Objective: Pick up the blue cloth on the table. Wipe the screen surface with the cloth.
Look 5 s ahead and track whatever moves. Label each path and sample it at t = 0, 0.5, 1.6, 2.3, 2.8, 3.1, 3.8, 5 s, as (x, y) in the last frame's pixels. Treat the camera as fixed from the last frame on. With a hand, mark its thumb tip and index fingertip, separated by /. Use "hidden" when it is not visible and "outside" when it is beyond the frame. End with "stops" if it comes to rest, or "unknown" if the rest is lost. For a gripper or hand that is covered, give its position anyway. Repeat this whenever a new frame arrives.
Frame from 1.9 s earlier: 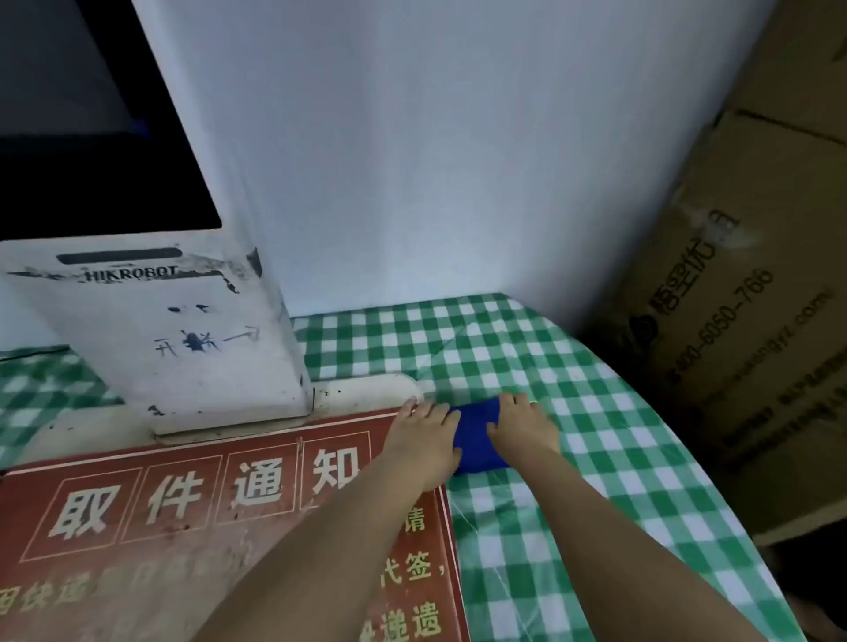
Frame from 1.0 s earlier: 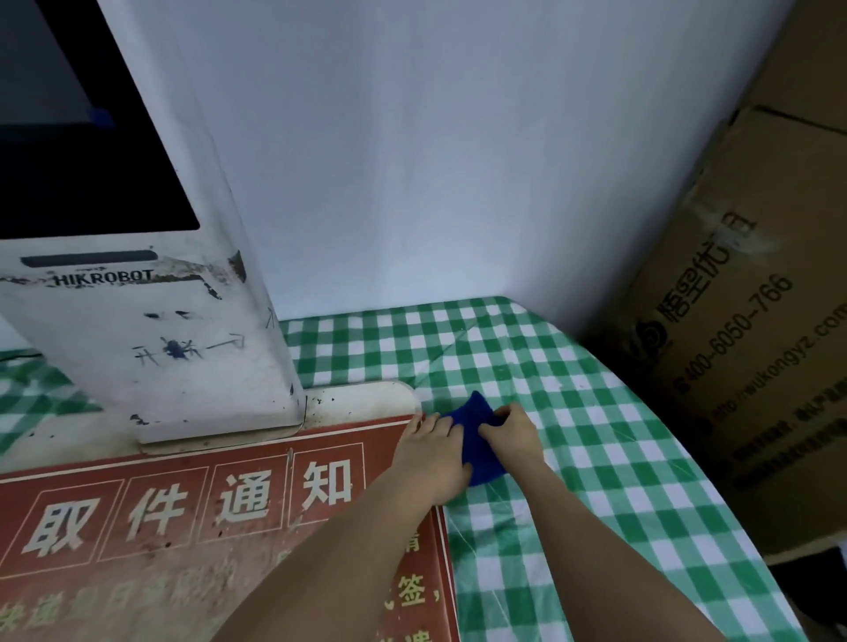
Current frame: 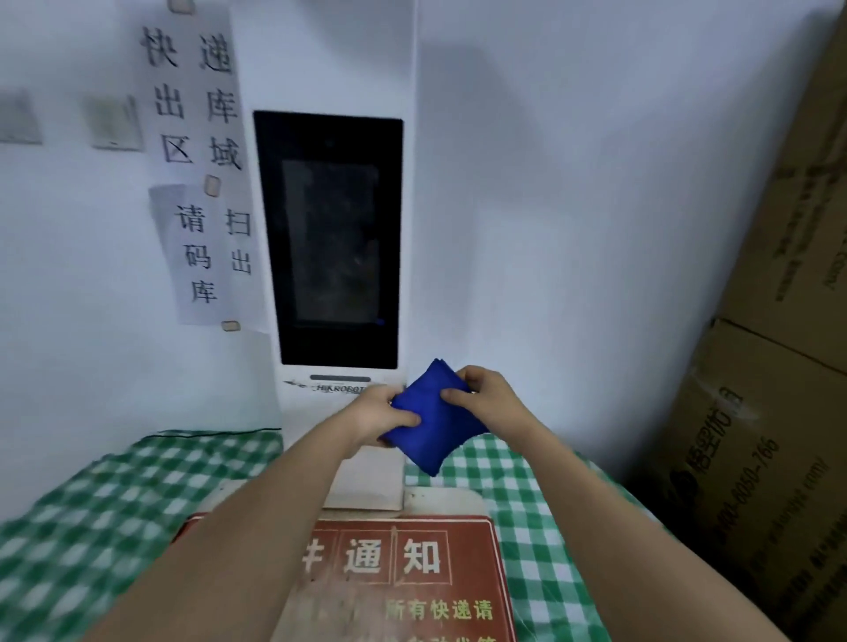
blue cloth: (435, 417) (258, 308) (253, 122) (273, 102) (261, 107) (270, 108) (255, 127) (263, 131)
left hand: (418, 419)/(417, 411) (248, 284)/(262, 291) (253, 192)/(244, 162) (253, 190)/(242, 163) (252, 196)/(243, 164) (250, 200)/(244, 165) stops
right hand: (444, 391)/(447, 392) (274, 318)/(270, 301) (280, 151)/(261, 124) (313, 150)/(282, 108) (289, 148)/(268, 119) (313, 153)/(282, 115) (288, 147)/(268, 133) (297, 153)/(276, 139)

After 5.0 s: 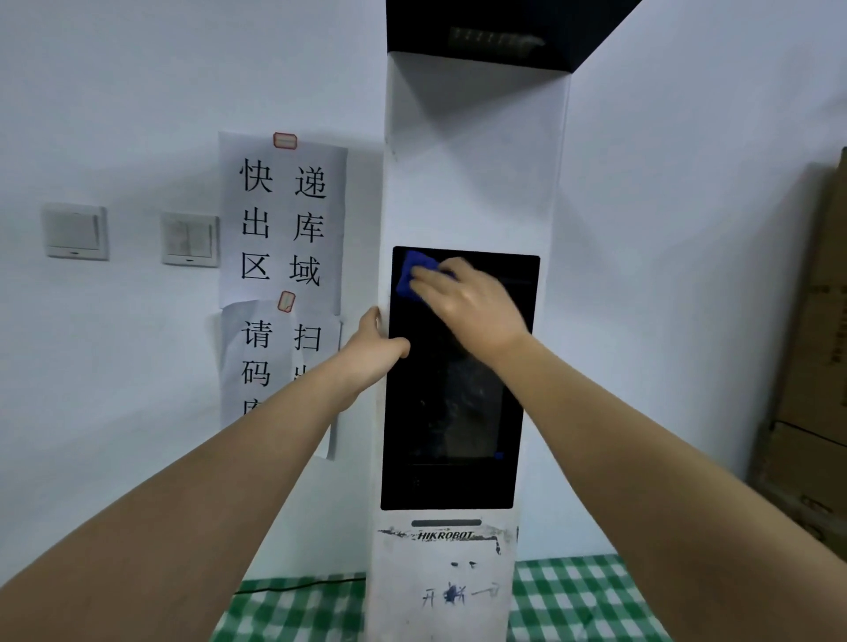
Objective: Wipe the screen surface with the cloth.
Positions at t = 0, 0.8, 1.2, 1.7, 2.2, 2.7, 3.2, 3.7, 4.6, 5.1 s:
blue cloth: (416, 273) (438, 281) (436, 282) (467, 275) (487, 263) (490, 263) (477, 280) (517, 259) (515, 277) (520, 286)
left hand: (404, 346)/(377, 304) (414, 337)/(376, 292) (414, 335)/(376, 294) (420, 328)/(378, 286) (425, 330)/(375, 288) (438, 327)/(383, 298) (438, 327)/(378, 296) (440, 334)/(379, 299) stops
right hand: (450, 294)/(428, 280) (474, 299)/(448, 286) (467, 307)/(444, 290) (496, 297)/(476, 282) (513, 311)/(495, 272) (510, 320)/(494, 277) (514, 323)/(487, 293) (544, 313)/(521, 274) (543, 333)/(519, 290) (556, 340)/(528, 294)

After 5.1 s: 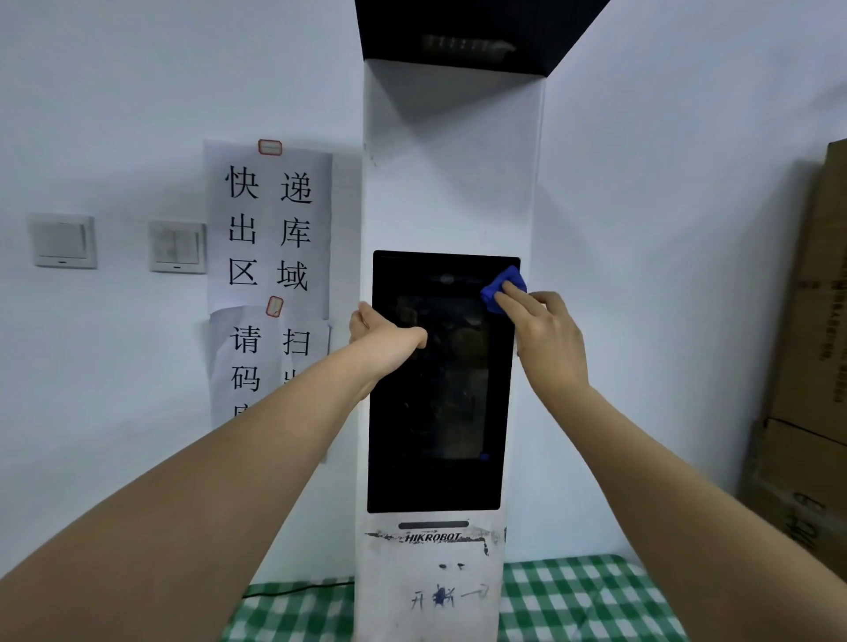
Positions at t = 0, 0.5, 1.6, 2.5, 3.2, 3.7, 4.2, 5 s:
blue cloth: (502, 289) (508, 289) (506, 293) (412, 305) (375, 322) (375, 311) (402, 305) (419, 314)
left hand: (417, 338)/(361, 303) (417, 341)/(362, 303) (410, 348)/(362, 303) (395, 366)/(360, 306) (371, 371)/(342, 338) (364, 371)/(337, 343) (372, 373)/(341, 340) (393, 370)/(354, 319)
right hand: (538, 341)/(509, 296) (545, 340)/(516, 296) (523, 339)/(505, 297) (443, 338)/(421, 315) (404, 364)/(382, 337) (410, 345)/(388, 324) (428, 353)/(408, 321) (448, 367)/(424, 333)

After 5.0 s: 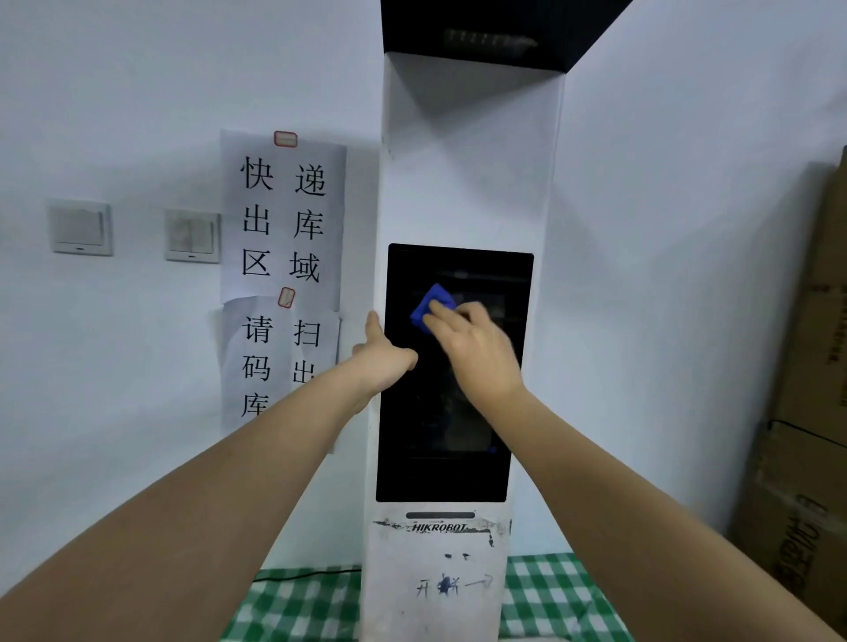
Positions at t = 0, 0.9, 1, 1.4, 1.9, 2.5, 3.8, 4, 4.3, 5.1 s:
blue cloth: (433, 307) (459, 320) (472, 305) (478, 301) (504, 294) (501, 322) (523, 307) (520, 328) (520, 336) (485, 333)
left hand: (407, 361)/(369, 311) (417, 355)/(371, 307) (418, 354)/(373, 307) (427, 349)/(376, 306) (430, 343)/(376, 303) (432, 343)/(377, 304) (428, 346)/(378, 304) (428, 349)/(377, 305) (425, 352)/(377, 305) (414, 369)/(380, 304)
right hand: (460, 359)/(438, 325) (495, 364)/(466, 336) (510, 344)/(484, 320) (516, 340)/(490, 318) (538, 345)/(511, 313) (540, 377)/(510, 343) (541, 358)/(526, 313) (541, 378)/(525, 334) (538, 388)/(524, 343) (498, 379)/(486, 338)

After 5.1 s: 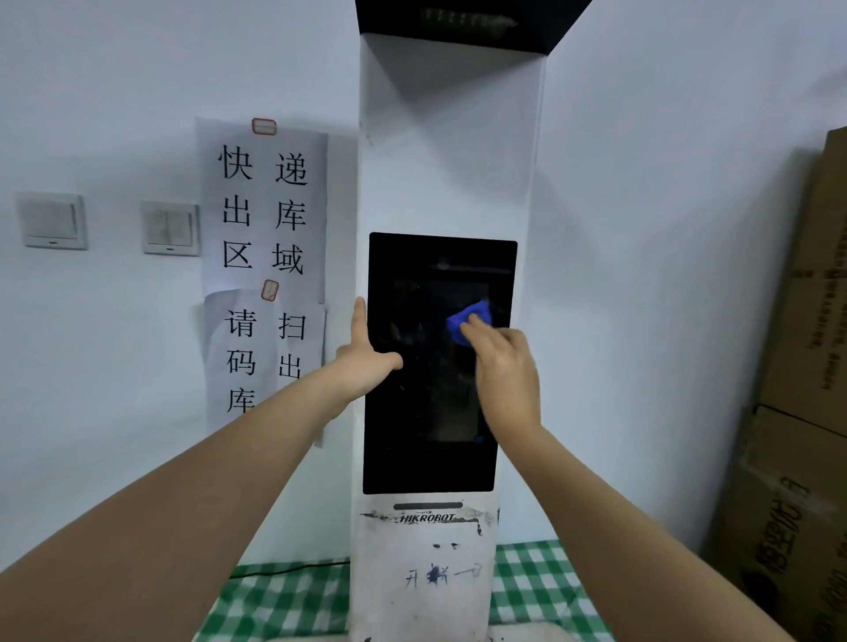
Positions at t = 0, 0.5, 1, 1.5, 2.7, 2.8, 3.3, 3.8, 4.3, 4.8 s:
blue cloth: (468, 322) (436, 337) (429, 334) (439, 305) (398, 325) (399, 315) (387, 329) (371, 344) (367, 344) (387, 331)
left hand: (396, 359)/(360, 294) (392, 364)/(359, 297) (395, 370)/(350, 325) (387, 366)/(349, 324) (384, 355)/(356, 315) (383, 356)/(357, 316) (364, 372)/(356, 319) (359, 376)/(355, 324) (353, 381)/(343, 329) (360, 385)/(347, 333)
right hand: (482, 368)/(469, 327) (467, 381)/(441, 343) (465, 364)/(437, 339) (471, 351)/(446, 314) (430, 367)/(406, 335) (424, 368)/(405, 331) (413, 386)/(390, 345) (400, 387)/(375, 360) (402, 374)/(377, 349) (418, 378)/(393, 340)

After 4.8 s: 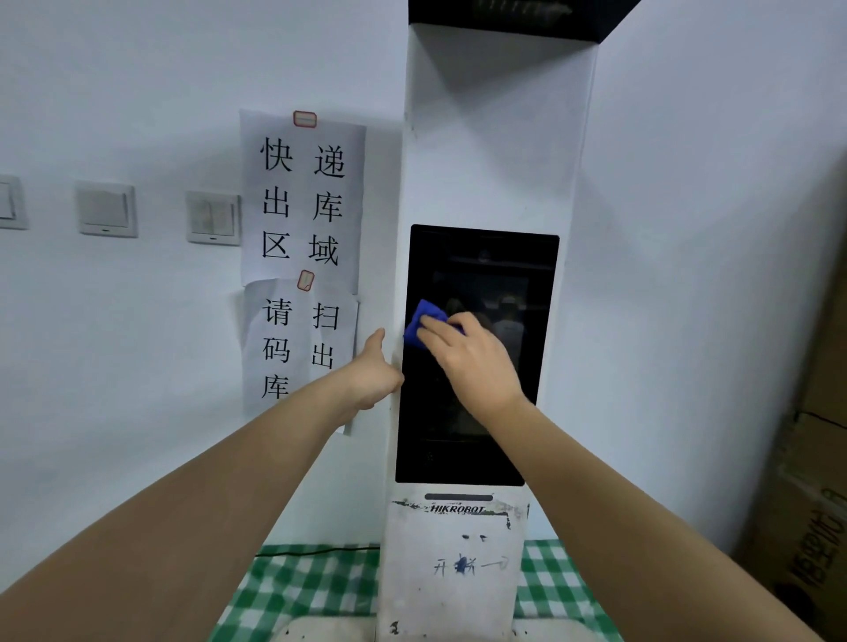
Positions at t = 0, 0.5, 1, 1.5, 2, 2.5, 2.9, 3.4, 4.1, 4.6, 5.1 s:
blue cloth: (425, 323) (422, 350) (437, 366) (461, 353) (494, 331) (506, 332) (505, 335) (516, 364) (535, 349) (534, 362) (537, 363)
left hand: (399, 376)/(385, 324) (402, 383)/(392, 325) (410, 388)/(394, 327) (417, 384)/(394, 324) (432, 379)/(394, 327) (433, 380)/(391, 341) (445, 372)/(398, 345) (453, 370)/(394, 342) (452, 372)/(390, 337) stops
right hand: (454, 371)/(431, 332) (448, 399)/(426, 364) (469, 409)/(442, 376) (490, 381)/(470, 360) (524, 376)/(500, 343) (533, 381)/(512, 349) (536, 381)/(511, 349) (554, 395)/(523, 372) (574, 393)/(543, 361) (577, 410)/(543, 376) (576, 410)/(545, 376)

